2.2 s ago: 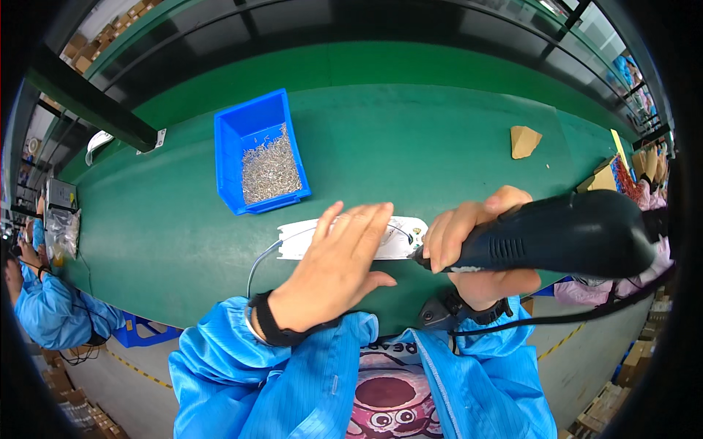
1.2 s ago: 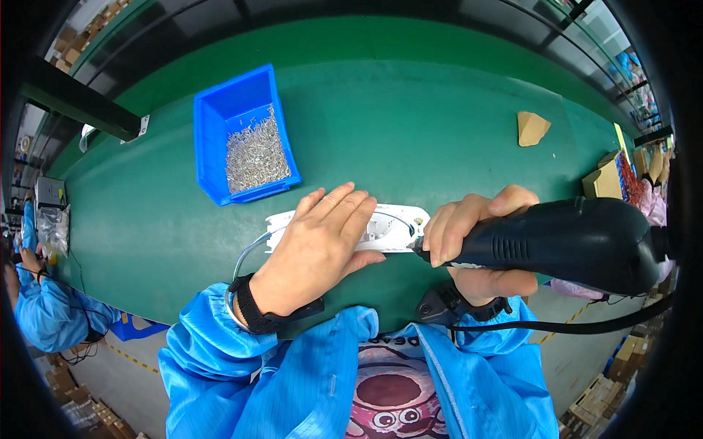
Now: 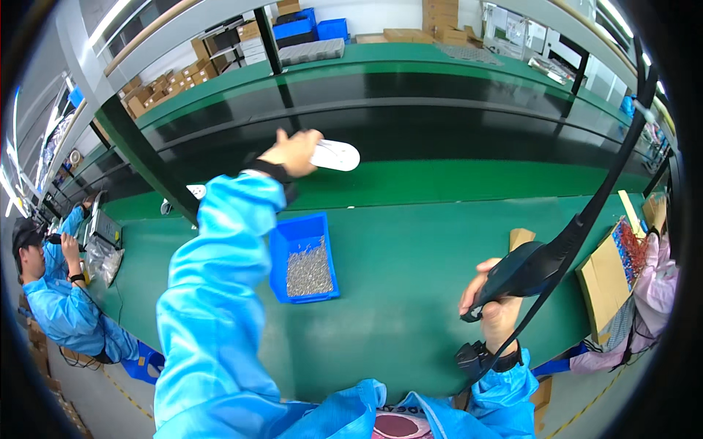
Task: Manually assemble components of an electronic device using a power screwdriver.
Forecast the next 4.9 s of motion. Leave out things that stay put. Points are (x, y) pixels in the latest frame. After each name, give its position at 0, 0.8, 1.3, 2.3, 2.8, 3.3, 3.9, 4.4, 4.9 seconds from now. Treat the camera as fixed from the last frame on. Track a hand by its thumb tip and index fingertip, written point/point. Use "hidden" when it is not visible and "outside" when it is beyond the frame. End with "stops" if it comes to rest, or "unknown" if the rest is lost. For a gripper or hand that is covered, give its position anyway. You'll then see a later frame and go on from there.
black power screwdriver: (521, 273) (501, 264) (424, 238) (454, 261) (494, 309) (488, 323) (450, 271) (420, 246) (420, 246)
white curved plastic housing with wire: (324, 154) (477, 174) stops
left hand: (312, 166)/(316, 141) (309, 269)/(302, 263) (312, 271)/(309, 272) (393, 354)/(385, 347) (400, 352)/(393, 343) (401, 347)/(393, 339) (360, 311)/(350, 304) (304, 273)/(296, 273) (316, 274)/(312, 271)
right hand: (487, 313)/(480, 262) (462, 294)/(481, 252) (460, 279)/(461, 236) (416, 306)/(415, 257) (498, 357)/(455, 279) (489, 370)/(454, 288) (453, 320)/(420, 259) (513, 235)/(517, 226) (518, 231)/(516, 234)

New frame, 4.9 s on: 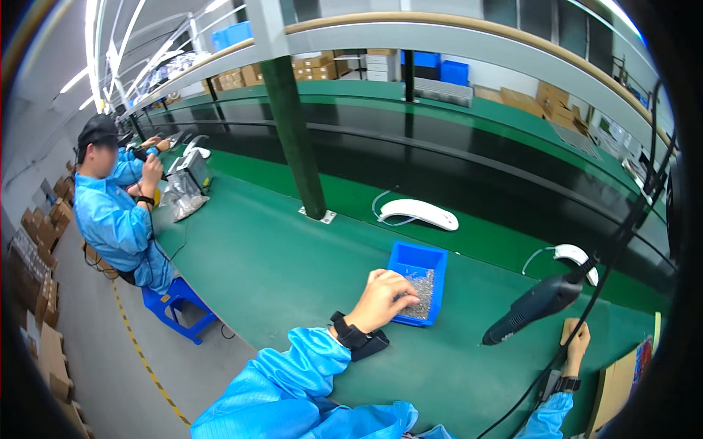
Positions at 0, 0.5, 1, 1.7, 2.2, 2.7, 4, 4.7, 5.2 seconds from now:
brown cardboard scrap: (569, 330) (570, 328) (570, 334) (570, 336) (568, 326) (565, 325) (559, 325) (560, 315) (551, 307)
left hand: (415, 301)/(413, 296) (419, 298)/(416, 295) (419, 300)/(416, 297) (417, 303)/(415, 300) (416, 296)/(414, 293) (402, 273)/(402, 269) (390, 278)/(390, 277) (387, 279)/(390, 276) (381, 280)/(382, 276)
right hand: (575, 323)/(572, 325) (574, 321)/(573, 321) (576, 324)/(576, 323) (574, 325)/(573, 322) (573, 319)/(571, 318) (570, 313)/(569, 314) (561, 316)/(564, 314) (549, 311)/(546, 310) (538, 305)/(537, 304)

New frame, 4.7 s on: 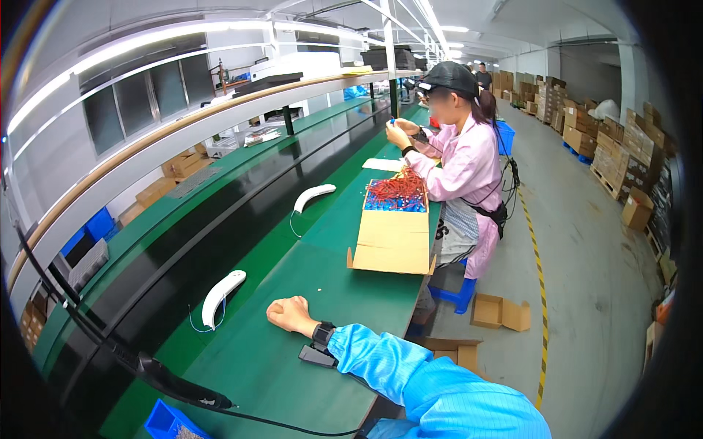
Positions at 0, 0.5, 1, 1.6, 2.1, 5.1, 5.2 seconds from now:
brown cardboard scrap: (275, 309) (264, 318) hidden hidden (269, 338) (262, 347) (262, 347)
right hand: (272, 315)/(272, 316) (260, 325)/(261, 323) (257, 341)/(260, 317) (256, 345)/(256, 317) (255, 332)/(255, 320) (254, 343)/(253, 339) (254, 343)/(253, 339)

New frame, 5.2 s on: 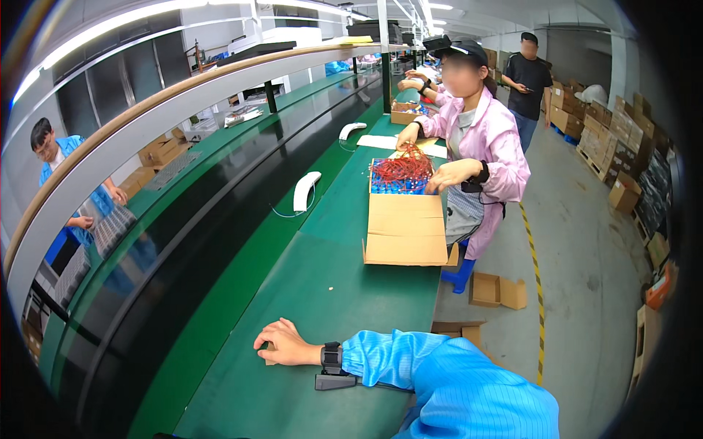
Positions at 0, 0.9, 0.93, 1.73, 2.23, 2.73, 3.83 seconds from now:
right hand: (263, 353)/(261, 348) (262, 351)/(260, 346) (262, 351)/(260, 346) (262, 352)/(260, 347) (262, 351)/(261, 347) (259, 353)/(258, 348) (277, 307)/(269, 338)

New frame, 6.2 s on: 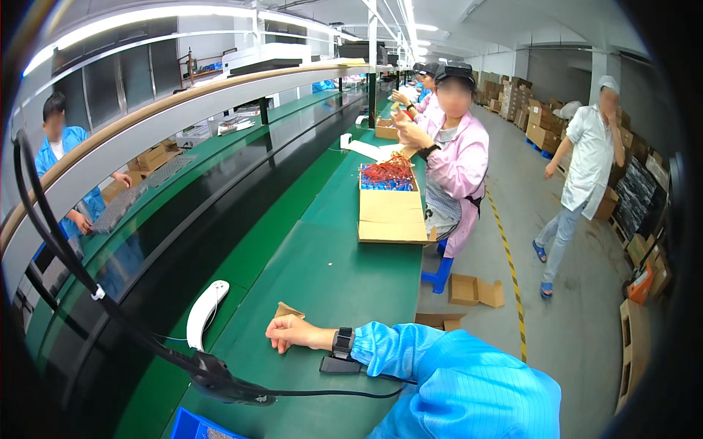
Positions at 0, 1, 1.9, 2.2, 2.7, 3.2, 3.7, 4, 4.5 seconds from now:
black power screwdriver: (228, 384) (244, 341) (265, 310) (268, 308) (303, 315) (297, 344) (290, 351) (293, 350) (301, 346)
white curved plastic housing with wire: hidden hidden outside outside (315, 428) (322, 429) (319, 430) (316, 429) (296, 433)
right hand: (268, 334)/(270, 339) (265, 375)/(241, 355) (279, 354)/(262, 332) (268, 353)/(257, 328) (320, 322)/(269, 313) (319, 360)/(268, 356) (306, 376)/(267, 364) (305, 381)/(265, 369) (334, 339)/(277, 341)

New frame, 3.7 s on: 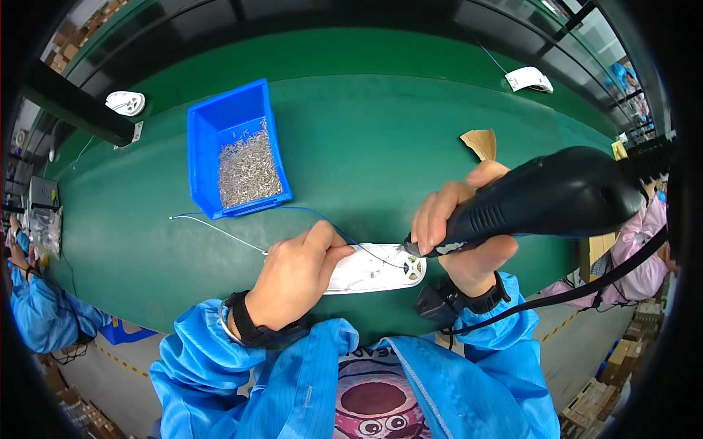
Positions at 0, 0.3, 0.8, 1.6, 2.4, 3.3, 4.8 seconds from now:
black power screwdriver: (533, 202) (526, 203) (556, 217) (534, 231) (511, 209) (504, 227) (536, 222)
white curved plastic housing with wire: (357, 269) (357, 265) (337, 245) (332, 243) (329, 241) (329, 241) (343, 231)
left hand: (346, 249)/(332, 245) (345, 246)/(331, 241) (384, 260)/(378, 251) (385, 271)/(382, 243) (242, 168)/(239, 168) (303, 219)/(299, 211) (376, 247)/(374, 242)
right hand: (519, 258)/(460, 163) (505, 258)/(451, 164) (587, 272)/(531, 169) (541, 301)/(488, 193) (506, 277)/(446, 162) (483, 290)/(435, 176) (541, 288)/(486, 171)

